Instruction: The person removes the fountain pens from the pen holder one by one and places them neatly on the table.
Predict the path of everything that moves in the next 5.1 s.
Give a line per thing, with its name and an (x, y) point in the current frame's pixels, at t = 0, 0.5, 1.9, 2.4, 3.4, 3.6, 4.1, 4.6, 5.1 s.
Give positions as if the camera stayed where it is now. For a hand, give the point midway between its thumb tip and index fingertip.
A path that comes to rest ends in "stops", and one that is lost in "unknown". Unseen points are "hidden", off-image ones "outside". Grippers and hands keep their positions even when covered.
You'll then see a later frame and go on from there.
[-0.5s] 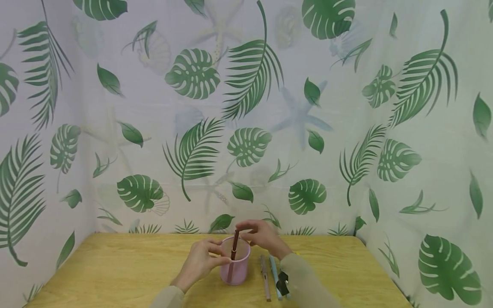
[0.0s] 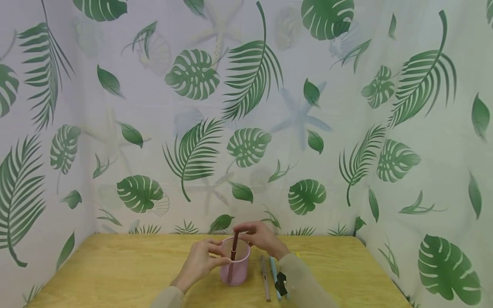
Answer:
dark red fountain pen: (233, 256) (234, 255) (243, 239) (247, 233) (259, 231) (262, 234) (273, 242) (283, 247) (292, 250)
right hand: (245, 225) (243, 227) (254, 211) (259, 208) (269, 205) (271, 207) (278, 213) (285, 217) (292, 220)

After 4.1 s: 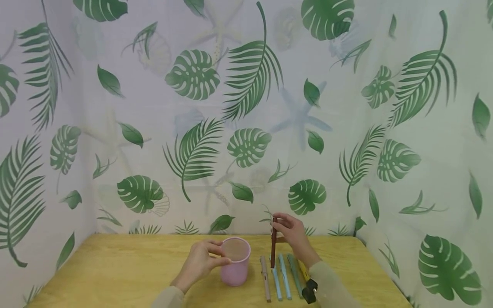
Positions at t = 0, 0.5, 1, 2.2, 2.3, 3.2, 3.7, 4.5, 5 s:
dark red fountain pen: (273, 242) (283, 247) (292, 250) (309, 263) (310, 265) (313, 272) stops
right hand: (278, 213) (285, 217) (292, 220) (302, 233) (303, 235) (307, 242) stops

